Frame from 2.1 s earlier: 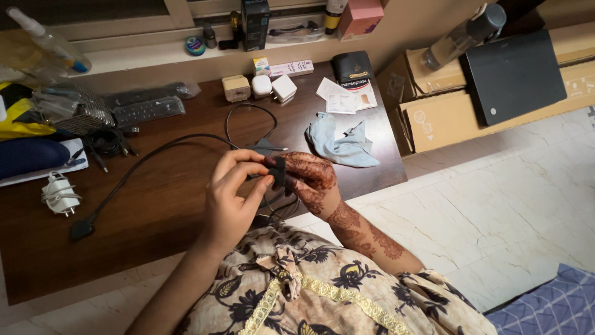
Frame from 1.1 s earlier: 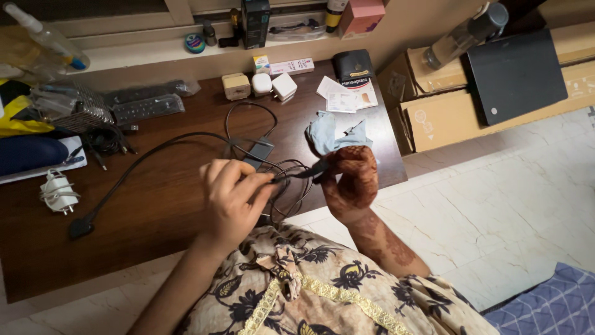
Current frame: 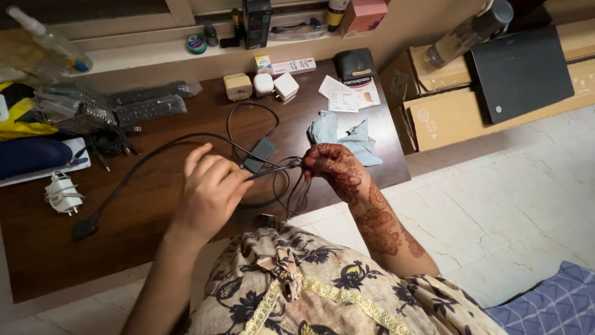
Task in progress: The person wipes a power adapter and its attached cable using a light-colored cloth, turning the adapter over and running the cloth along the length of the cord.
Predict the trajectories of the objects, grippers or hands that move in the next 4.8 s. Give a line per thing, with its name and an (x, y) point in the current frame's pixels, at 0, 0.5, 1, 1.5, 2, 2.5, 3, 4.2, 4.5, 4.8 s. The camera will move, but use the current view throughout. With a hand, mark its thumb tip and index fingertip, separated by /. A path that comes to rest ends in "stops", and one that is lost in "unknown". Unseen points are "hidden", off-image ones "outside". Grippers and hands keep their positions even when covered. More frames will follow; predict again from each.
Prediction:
black power adapter with cable: (260, 158) (262, 156) (266, 154) (262, 158) (267, 152) (270, 153) (267, 156) (272, 152) (283, 175) (275, 153)
left hand: (251, 183)/(247, 178) (239, 189)/(260, 175) (261, 184)/(274, 167) (218, 161)/(231, 156) (237, 162)/(245, 151) (257, 164)/(259, 140) (251, 193)/(245, 184) (263, 180)/(262, 175) (289, 167)/(300, 127) (276, 163)/(270, 149)
right hand: (314, 160)/(314, 162) (357, 117)/(350, 119) (289, 170)/(294, 170) (302, 163)/(303, 155) (280, 167)/(282, 159) (285, 164)/(289, 164) (315, 138)/(318, 137) (306, 139)/(310, 133) (292, 166)/(287, 143) (290, 164)/(293, 145)

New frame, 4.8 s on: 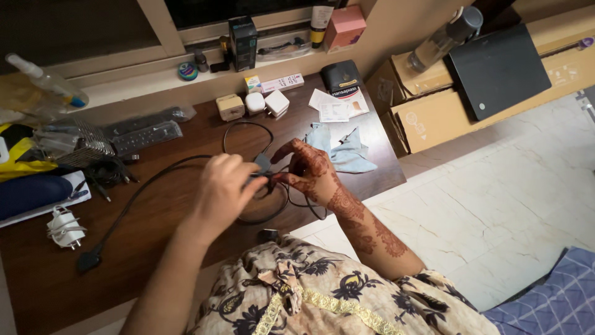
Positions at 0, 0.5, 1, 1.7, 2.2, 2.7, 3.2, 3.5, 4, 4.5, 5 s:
black power adapter with cable: (263, 169) (258, 169) (253, 174) (253, 177) (257, 171) (255, 170) (254, 170) (253, 173) (255, 169) (255, 173) (267, 176)
left hand: (264, 179)/(257, 166) (247, 196)/(250, 183) (242, 197)/(251, 192) (257, 203)/(266, 211) (242, 195)/(246, 175) (257, 192)/(248, 163) (194, 174)/(192, 154) (200, 176)/(205, 165) (249, 203)/(255, 180) (173, 193)/(183, 180) (183, 174)/(181, 158)
right hand: (279, 178)/(280, 160) (266, 189)/(262, 183) (267, 180)/(261, 166) (266, 198)/(261, 187) (281, 183)/(284, 169) (272, 180)/(264, 169) (278, 181)/(277, 178) (275, 198)/(261, 191) (265, 207)/(261, 201) (312, 132)/(311, 132) (274, 223)/(263, 221)

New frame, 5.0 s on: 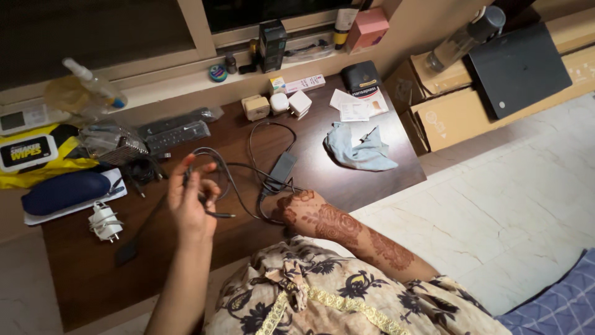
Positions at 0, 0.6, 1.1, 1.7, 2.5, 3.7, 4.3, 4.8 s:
black power adapter with cable: (277, 174) (276, 175) (263, 181) (257, 185) (262, 183) (260, 180) stops
left hand: (195, 173)/(193, 158) (249, 193)/(253, 177) (237, 193)/(222, 161) (248, 202)/(225, 157) (259, 208)/(253, 169) (237, 186)/(240, 175) (211, 187)/(213, 173) (195, 181)/(192, 165)
right hand: (285, 221)/(274, 220) (284, 243)/(281, 242) (273, 179)/(275, 174) (270, 189)/(265, 167) (282, 196)/(263, 183) (273, 220)/(260, 216) (283, 213)/(279, 210) (293, 185)/(286, 175)

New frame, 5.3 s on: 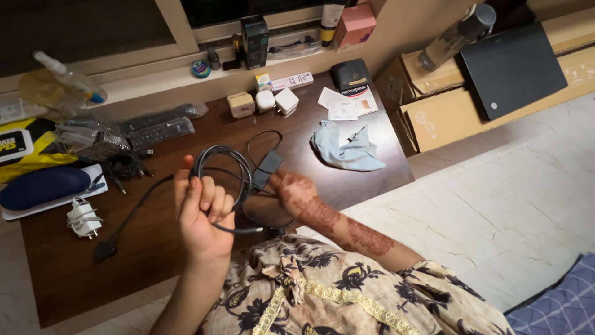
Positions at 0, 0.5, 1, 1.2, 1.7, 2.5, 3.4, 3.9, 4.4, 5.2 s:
black power adapter with cable: (260, 173) (259, 175) (255, 172) (262, 173) (261, 178) (239, 183) (274, 181) (276, 185) (283, 176) (289, 146)
left hand: (192, 181)/(192, 161) (239, 187)/(246, 165) (258, 197)/(270, 174) (265, 201)/(270, 186) (248, 207)/(250, 170) (220, 158)/(227, 148) (256, 167)/(249, 138) (244, 156)/(218, 143) (263, 169)/(245, 149) (280, 162)/(282, 139)
right hand: (278, 187)/(273, 182) (286, 211)/(277, 208) (272, 215)/(267, 210) (275, 210)/(269, 198) (287, 166)/(281, 160) (257, 193)/(248, 188) (274, 178)/(271, 158) (291, 153)/(280, 164) (312, 130)/(305, 140) (293, 148)/(290, 147)

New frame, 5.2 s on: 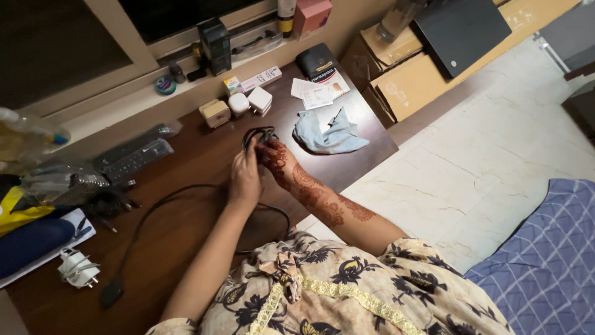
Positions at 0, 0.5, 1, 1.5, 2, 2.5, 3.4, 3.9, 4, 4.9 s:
black power adapter with cable: (258, 144) (223, 178) (223, 192) (226, 189) (228, 194) (229, 197) (221, 196) (219, 185) (217, 182) (212, 197)
left hand: (252, 162)/(249, 138) (204, 156)/(208, 155) (218, 162)/(221, 160) (189, 218)/(197, 221) (225, 172)/(208, 153) (225, 168)/(226, 167) (222, 179)/(220, 176) (230, 186)/(216, 173) (225, 185)/(213, 170) (211, 185)/(199, 180)
right hand: (262, 145)/(259, 144) (246, 149)/(244, 128) (236, 159)/(227, 140) (244, 145)/(240, 144) (246, 164)/(245, 166) (246, 163)/(245, 160) (250, 191)/(240, 182) (234, 178)/(234, 162) (234, 183)/(232, 167) (240, 191)/(236, 181)

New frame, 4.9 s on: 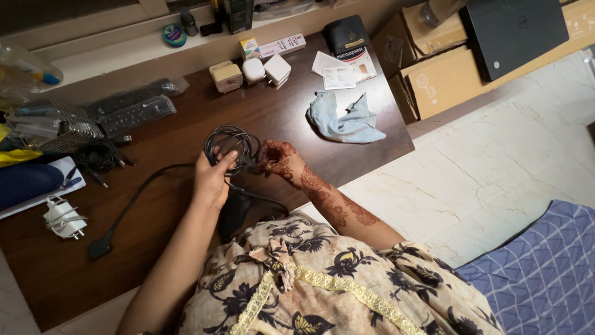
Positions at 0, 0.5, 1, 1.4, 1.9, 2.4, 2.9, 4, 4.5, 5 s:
black power adapter with cable: (234, 167) (233, 168) (229, 170) (222, 161) (219, 163) (217, 166) (222, 172) (228, 166) (233, 168) (237, 175)
left hand: (235, 155)/(223, 148) (230, 156)/(218, 152) (222, 157)/(213, 155) (228, 157)/(217, 158) (219, 156)/(207, 156) (207, 153)/(198, 155) (213, 160)/(201, 160) (236, 169)/(219, 166) (244, 172)/(234, 167) (214, 158)/(224, 171)
right hand: (263, 166)/(260, 155) (263, 166)/(256, 157) (253, 171)/(247, 163) (247, 172)/(246, 167) (247, 181)/(250, 177) (253, 175)/(252, 182) (257, 166)/(261, 176) (258, 145)/(251, 155) (247, 155)/(248, 145) (247, 156)/(245, 159)

